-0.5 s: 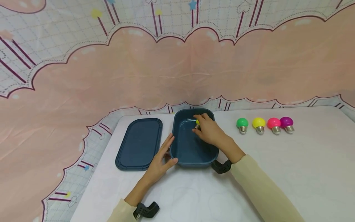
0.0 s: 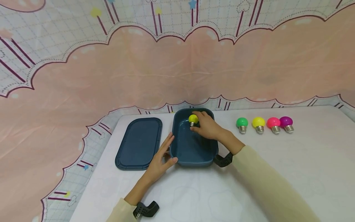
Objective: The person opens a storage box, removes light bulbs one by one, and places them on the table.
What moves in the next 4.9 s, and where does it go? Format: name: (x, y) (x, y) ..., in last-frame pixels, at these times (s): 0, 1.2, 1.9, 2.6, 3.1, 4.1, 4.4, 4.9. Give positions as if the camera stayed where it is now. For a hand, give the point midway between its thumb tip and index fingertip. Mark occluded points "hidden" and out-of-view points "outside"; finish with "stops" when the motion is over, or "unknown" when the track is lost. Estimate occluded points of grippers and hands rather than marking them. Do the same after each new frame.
yellow light bulb: (193, 120) (183, 122) (182, 125) (181, 129) (182, 135) (183, 139) (183, 134) (191, 126)
right hand: (188, 121) (183, 123) (179, 126) (179, 126) (175, 138) (177, 138) (176, 135) (185, 127)

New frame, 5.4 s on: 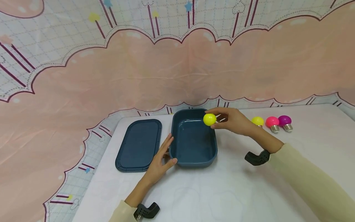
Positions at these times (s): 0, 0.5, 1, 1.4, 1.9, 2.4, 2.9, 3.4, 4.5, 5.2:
yellow light bulb: (211, 120) (232, 117) (262, 111) (282, 108) (301, 109) (304, 118) (301, 120) stops
right hand: (205, 120) (226, 117) (256, 110) (277, 105) (297, 106) (300, 115) (297, 118) stops

